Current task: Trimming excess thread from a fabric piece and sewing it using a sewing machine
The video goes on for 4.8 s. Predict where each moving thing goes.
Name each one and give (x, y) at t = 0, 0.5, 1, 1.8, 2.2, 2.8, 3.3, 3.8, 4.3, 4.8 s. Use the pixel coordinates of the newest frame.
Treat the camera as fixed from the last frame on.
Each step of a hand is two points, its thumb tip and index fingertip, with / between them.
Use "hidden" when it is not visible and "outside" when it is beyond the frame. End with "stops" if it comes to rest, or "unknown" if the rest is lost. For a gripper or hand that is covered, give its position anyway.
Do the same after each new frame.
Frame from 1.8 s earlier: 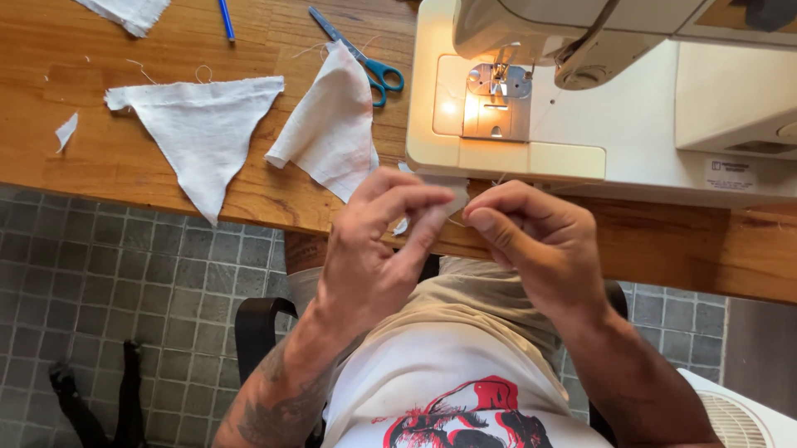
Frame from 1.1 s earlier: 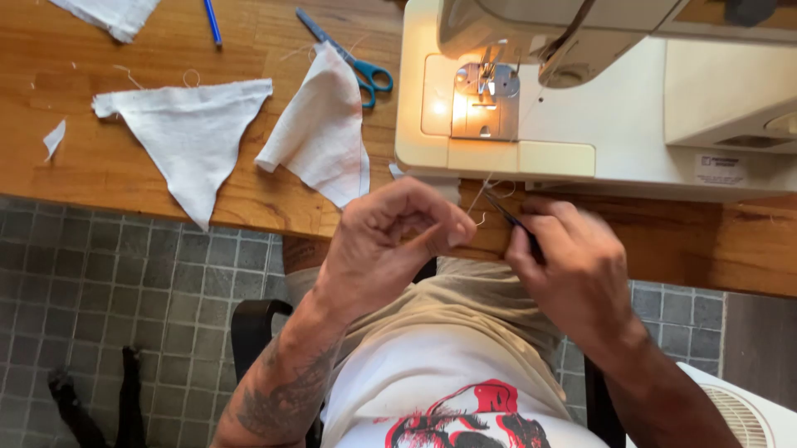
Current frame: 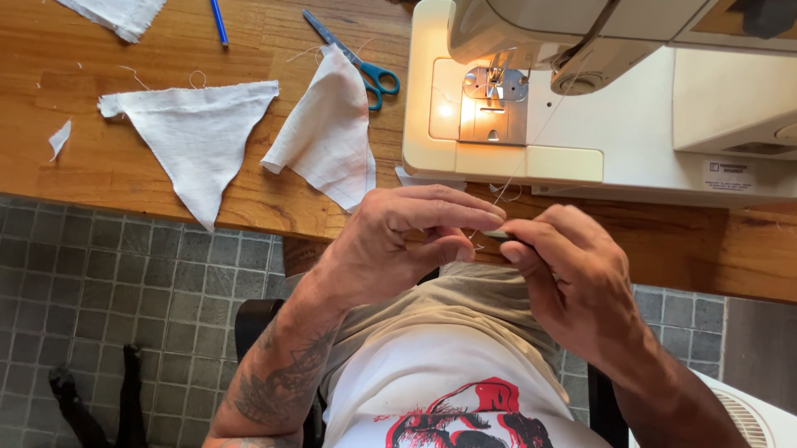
dark blue thread snips: (503, 234) (496, 241) (517, 240) (527, 244) stops
white sewing thread: (497, 199) (502, 193) (479, 222) (484, 188) (470, 216) (462, 183) (484, 195) (447, 171) (469, 119) (471, 116)
left hand: (477, 244)/(498, 224) (480, 238)/(498, 217) (472, 222)/(478, 207) (478, 215)/(486, 209) (458, 230)/(464, 220) (458, 183)/(463, 165) (482, 216)/(483, 217) (442, 193)/(449, 187) (448, 102)/(441, 112) (466, 126)/(476, 110)
right hand: (510, 248)/(504, 234) (508, 242)/(496, 233) (504, 246)/(519, 213) (499, 76)/(507, 118) (488, 84)/(490, 108) (467, 183)/(466, 182) (472, 285)/(476, 279) (457, 199)/(448, 183) (490, 118)/(495, 112) (481, 135)/(517, 81)

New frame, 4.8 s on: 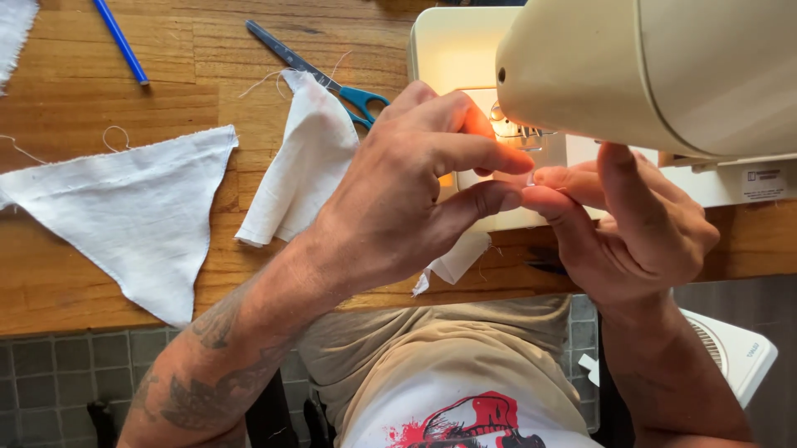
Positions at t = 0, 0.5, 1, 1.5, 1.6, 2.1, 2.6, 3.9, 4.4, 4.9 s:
white sewing thread: (530, 178) (535, 182) (537, 149) (535, 140) (532, 134) (517, 125) (517, 129) (523, 128) (522, 128) (543, 142)
left hand: (529, 193)/(535, 168) (536, 190)/(531, 192) (508, 129)/(486, 139) (489, 71)/(485, 61) (490, 66)/(493, 58) (489, 64)/(486, 66) (483, 67)/(481, 69) (483, 71)/(483, 75) (481, 73)/(481, 74) (482, 130)/(481, 126)
right hand: (533, 189)/(612, 149) (526, 189)/(576, 154) (561, 166)/(558, 163) (555, 157)/(563, 159) (554, 138)/(564, 146) (560, 147)/(570, 147) (563, 144)/(573, 157) (568, 132)/(577, 157) (563, 130)/(578, 158) (562, 150)/(562, 159)

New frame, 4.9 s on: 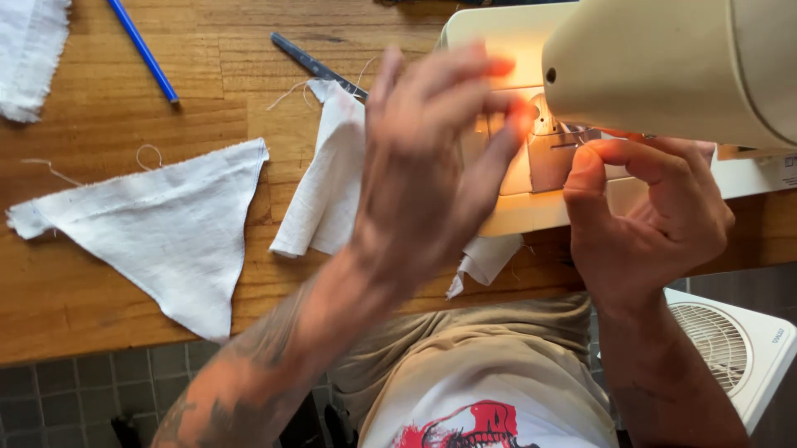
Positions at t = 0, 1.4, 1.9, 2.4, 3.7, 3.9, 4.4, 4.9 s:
white sewing thread: (580, 141) (573, 192) (570, 188) (544, 118) stops
left hand: (527, 133)/(526, 128) (571, 197)/(564, 202) (563, 190)/(553, 199) (528, 238)/(528, 233) (521, 233)/(527, 232) stops
right hand: (600, 148)/(602, 158) (564, 198)/(587, 198) (577, 182)/(586, 186) (602, 137)/(613, 145) (606, 135)/(626, 143) (601, 133)/(620, 138) (596, 130)/(646, 105) (601, 131)/(664, 100)

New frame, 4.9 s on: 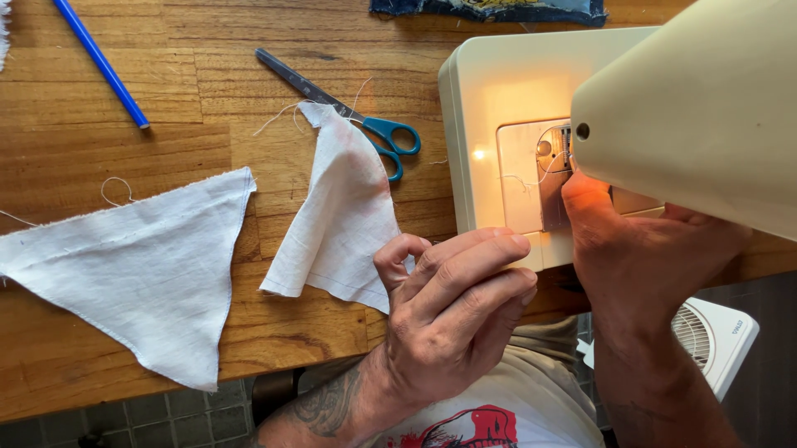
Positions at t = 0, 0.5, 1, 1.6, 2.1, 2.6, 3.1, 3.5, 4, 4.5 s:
white sewing thread: (540, 139) (540, 139) (540, 137) (539, 138) (543, 131) (547, 124) (551, 117) (562, 146) (514, 153) (518, 146)
left hand: (522, 283)/(531, 280) (522, 283)/(532, 280) (522, 280)/(530, 278) (543, 264)/(539, 260) (580, 162)/(550, 186) (568, 133)/(516, 148) (571, 129)/(533, 132) (552, 148)/(530, 158) (469, 164)/(461, 172) (470, 163)/(465, 164)
right hand: (594, 160)/(659, 135) (591, 163)/(632, 162) (599, 163)/(633, 185) (587, 149)/(607, 153) (587, 156)/(591, 184) (569, 154)/(569, 150) (559, 159)/(573, 120) (650, 206)/(645, 189) (669, 190)/(667, 156) (671, 158)/(649, 161)

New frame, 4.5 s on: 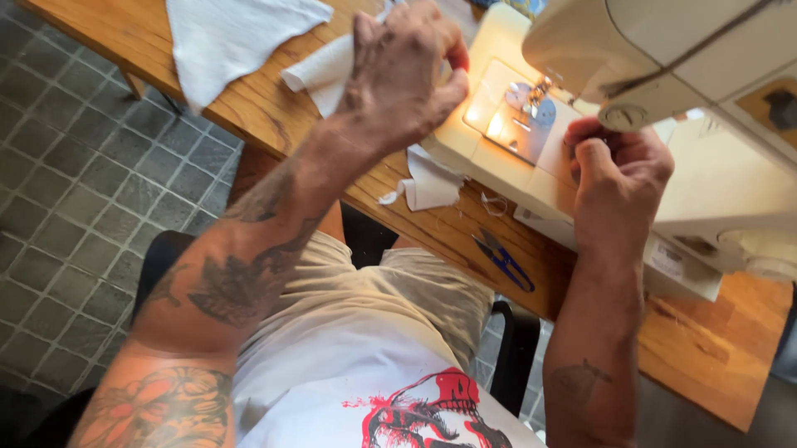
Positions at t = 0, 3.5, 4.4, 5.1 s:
white fabric piece with pink marks: (324, 72) (355, 100) (373, 144) (404, 245)
left hand: (460, 79)/(457, 76) (409, 65)/(363, 39) (385, 121)/(368, 103) (435, 227)/(461, 193)
right hand: (586, 149)/(571, 137) (597, 177)/(578, 151) (409, 176)/(420, 157) (424, 232)/(431, 234)

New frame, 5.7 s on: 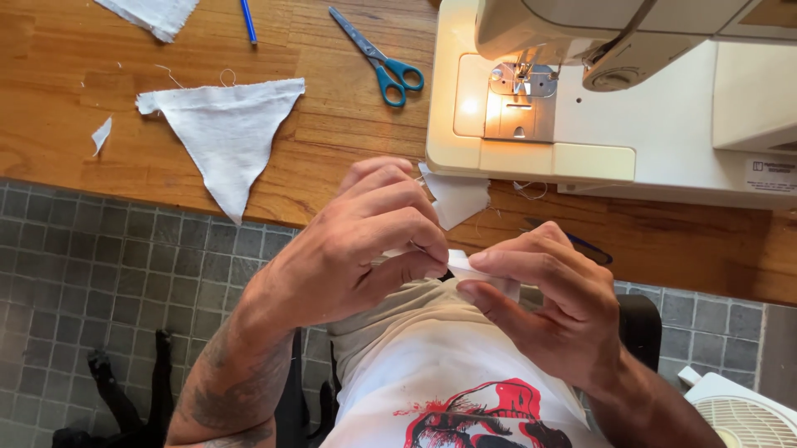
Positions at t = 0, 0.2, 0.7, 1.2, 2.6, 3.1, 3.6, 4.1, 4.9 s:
white fabric piece with pink marks: (463, 264) (462, 263) (466, 243) (440, 186) (470, 158) (470, 160) (474, 156) (475, 155) (476, 145)
left hand: (448, 260)/(440, 258) (443, 254)/(438, 255) (452, 239)/(449, 235) (465, 135)/(452, 136) (499, 131)/(480, 95) (500, 132)/(491, 85) (499, 128)/(500, 82) (507, 125)/(506, 71) (509, 117)/(514, 60)
right hand: (460, 287)/(479, 267) (471, 272)/(483, 265) (478, 252)/(484, 248) (491, 206)/(492, 209) (498, 196)/(485, 203) (496, 195)/(477, 200) (494, 196)/(479, 202) (526, 190)/(515, 220) (683, 70)/(683, 68)

